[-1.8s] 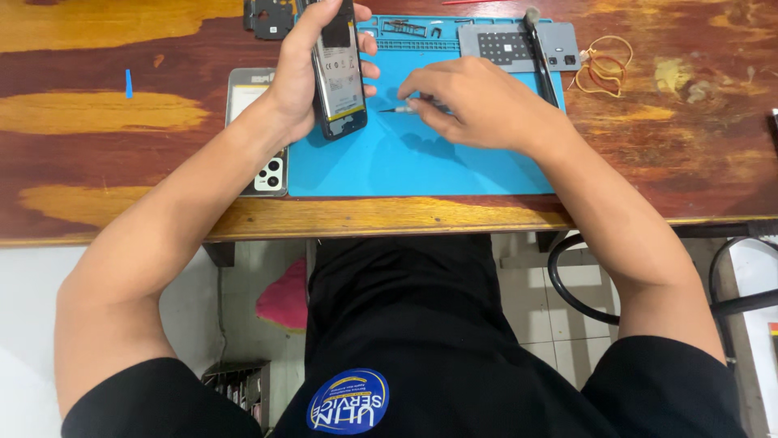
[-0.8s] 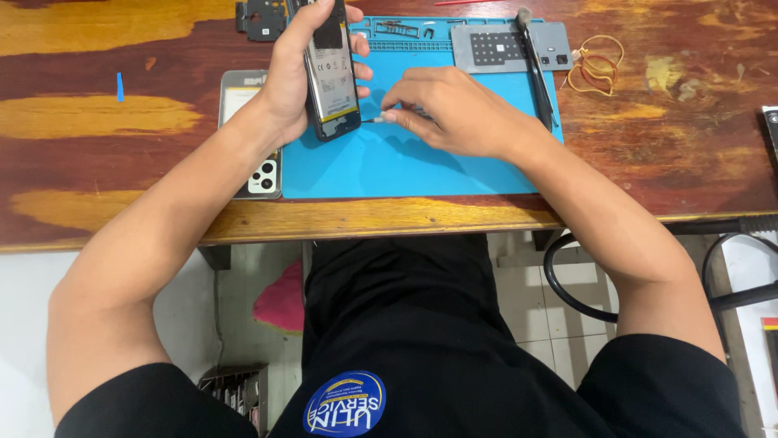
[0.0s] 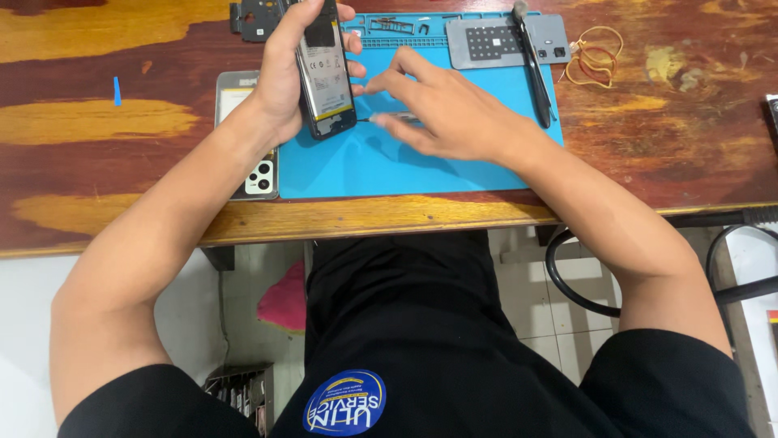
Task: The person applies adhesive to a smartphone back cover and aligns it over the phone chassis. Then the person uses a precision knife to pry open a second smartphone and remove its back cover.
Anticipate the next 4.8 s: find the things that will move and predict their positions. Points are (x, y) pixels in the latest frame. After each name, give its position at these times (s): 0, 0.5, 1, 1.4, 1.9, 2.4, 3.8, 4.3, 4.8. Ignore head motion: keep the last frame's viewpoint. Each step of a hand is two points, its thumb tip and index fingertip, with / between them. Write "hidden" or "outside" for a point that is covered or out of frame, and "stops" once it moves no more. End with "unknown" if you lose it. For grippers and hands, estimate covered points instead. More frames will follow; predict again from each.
silver precision screwdriver: (402, 118) (402, 117) (410, 112) (399, 116) (397, 119) (380, 127) (401, 110) (375, 134) (371, 140)
right hand: (385, 131)/(368, 89) (393, 139)/(364, 88) (409, 128)/(391, 104) (394, 128)/(383, 112) (386, 132)/(380, 118) (378, 151)/(366, 124) (400, 126)/(382, 103) (365, 146)/(359, 129) (361, 152)/(360, 136)

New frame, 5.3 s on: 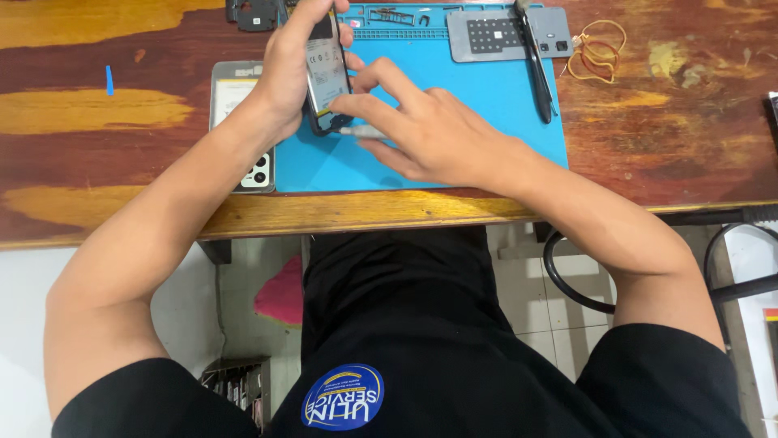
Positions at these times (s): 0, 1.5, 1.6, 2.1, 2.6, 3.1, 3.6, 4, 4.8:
opened black smartphone with exposed battery: (323, 58) (346, 47) (352, 41) (333, 30) (338, 27) (287, 45) (283, 46) (278, 46) (293, 55)
silver precision screwdriver: (370, 131) (429, 47) (414, 65) (407, 63) (414, 57) (420, 37) (380, 120) (380, 119) (365, 144)
left hand: outside/(343, 14) (339, 8)/outside (349, 14)/outside (331, 12)/(336, 12) (321, 2)/(326, 0) outside/(313, 13) outside/(296, 35) outside/(284, 39) outside/(303, 40)
right hand: (370, 147)/(336, 104) (436, 61)/(417, 46) (429, 76)/(398, 54) (417, 82)/(395, 58) (424, 68)/(405, 36) (417, 47)/(420, 27) (380, 136)/(369, 113) (372, 130)/(367, 114) (368, 149)/(348, 128)

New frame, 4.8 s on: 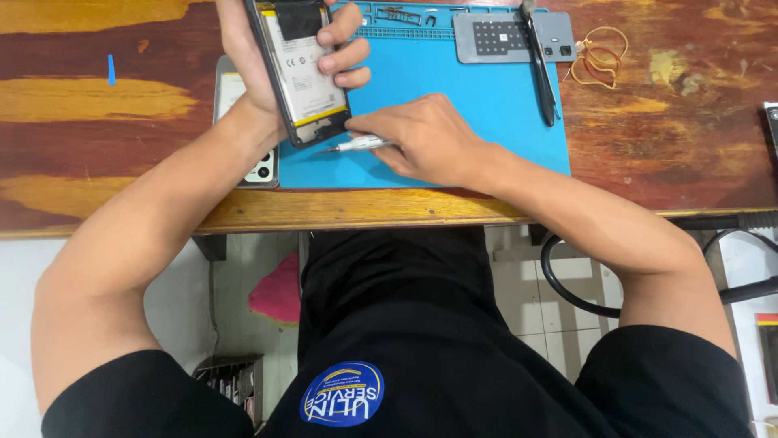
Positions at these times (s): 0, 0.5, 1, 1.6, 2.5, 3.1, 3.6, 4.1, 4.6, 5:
opened black smartphone with exposed battery: (299, 51) (306, 56) (309, 59) (300, 53) (298, 66) (285, 56) (291, 39) (300, 43) (299, 43) (288, 36)
silver precision screwdriver: (368, 142) (362, 143) (369, 141) (369, 131) (364, 124) (373, 107) (394, 91) (398, 93) (418, 51) (358, 119)
left hand: outside/(310, 36) outside/(318, 42) outside/(321, 43) outside/(313, 38) outside/(318, 40) (199, 15)/(304, 40) outside/(310, 17) outside/(334, 13) outside/(326, 11) outside/(293, 16)
right hand: (371, 147)/(352, 126) (373, 149)/(361, 125) (373, 149)/(370, 130) (371, 140)/(358, 123) (359, 149)/(359, 143) (352, 124)/(355, 129) (393, 110)/(390, 94) (406, 103)/(394, 84) (403, 74)/(421, 60) (354, 130)/(349, 111)

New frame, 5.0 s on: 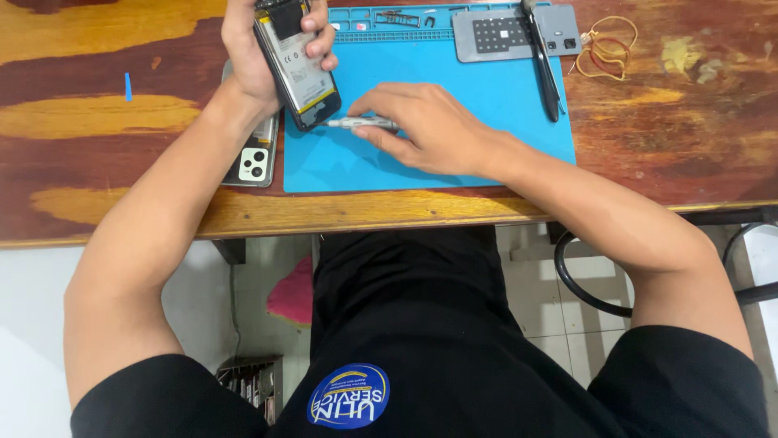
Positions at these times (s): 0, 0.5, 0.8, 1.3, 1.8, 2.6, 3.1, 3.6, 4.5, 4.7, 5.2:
opened black smartphone with exposed battery: (293, 45) (296, 48) (302, 50) (319, 57) (335, 48) (322, 38) (303, 54) (327, 53) (305, 45) (274, 52) (281, 52)
silver precision screwdriver: (362, 123) (362, 126) (364, 130) (388, 117) (435, 39) (410, 16) (377, 154) (407, 105) (421, 46) (411, 67) (399, 93)
left hand: outside/(297, 25) outside/(301, 28) outside/(307, 23) outside/(320, 24) (336, 9)/outside outside outside/(307, 35) (309, 6)/(319, 17) outside/(304, 7) outside/(269, 35) outside/(283, 47)
right hand: (358, 134)/(353, 116) (356, 138)/(352, 120) (357, 139)/(367, 130) (404, 121)/(395, 95) (426, 47)/(446, 49) (408, 22)/(440, 59) (358, 147)/(360, 130) (383, 95)/(402, 91) (421, 53)/(418, 37) (407, 74)/(411, 59) (387, 113)/(408, 94)

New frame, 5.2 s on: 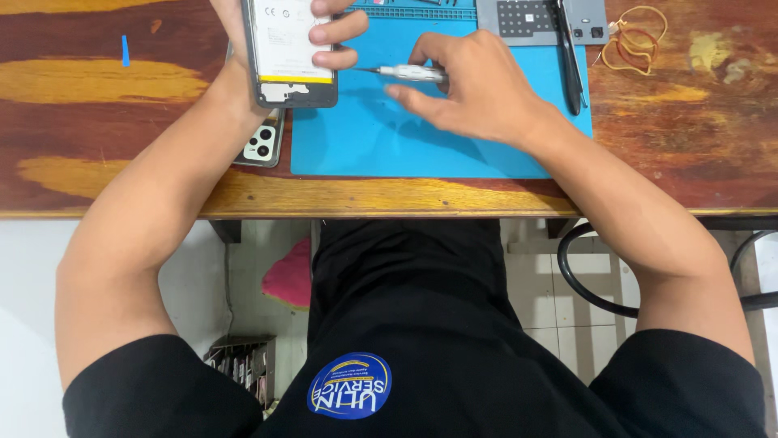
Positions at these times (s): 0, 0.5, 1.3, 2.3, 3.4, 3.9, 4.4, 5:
opened black smartphone with exposed battery: (291, 21) (310, 34) (314, 38) (317, 42) (343, 45) (343, 37) (300, 38) (316, 42)
silver precision screwdriver: (413, 73) (368, 119) (372, 115) (378, 117) (408, 48) (418, 35) (433, 31) (392, 121)
left hand: outside/(293, 15) outside/(319, 20) outside/(325, 25) outside/(332, 31) outside/(341, 17) outside/(333, 5) outside/(306, 7) outside/(344, 15)
right hand: (400, 93)/(423, 75) (370, 133)/(365, 112) (369, 128)/(364, 104) (374, 147)/(363, 90) (403, 66)/(423, 59) (415, 54)/(412, 25) (422, 42)/(431, 37) (395, 132)/(377, 94)

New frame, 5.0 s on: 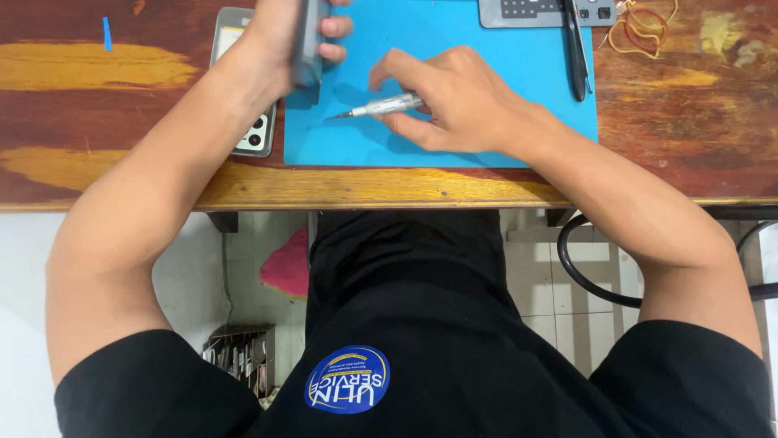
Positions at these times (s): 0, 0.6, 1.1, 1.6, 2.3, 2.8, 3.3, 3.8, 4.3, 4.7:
opened black smartphone with exposed battery: (309, 22) (305, 26) (302, 30) (307, 26) (323, 25) (325, 37) (330, 41) stops
silver precision screwdriver: (389, 106) (396, 72) (477, 9) (465, 6) (444, 5) (429, 24) (424, 37) stops
right hand: (393, 118)/(373, 77) (415, 89)/(372, 56) outside/(450, 5) (438, 4)/outside (426, 4)/outside (416, 25)/(430, 22) (416, 42)/(425, 30) (410, 56)/(417, 20) unknown

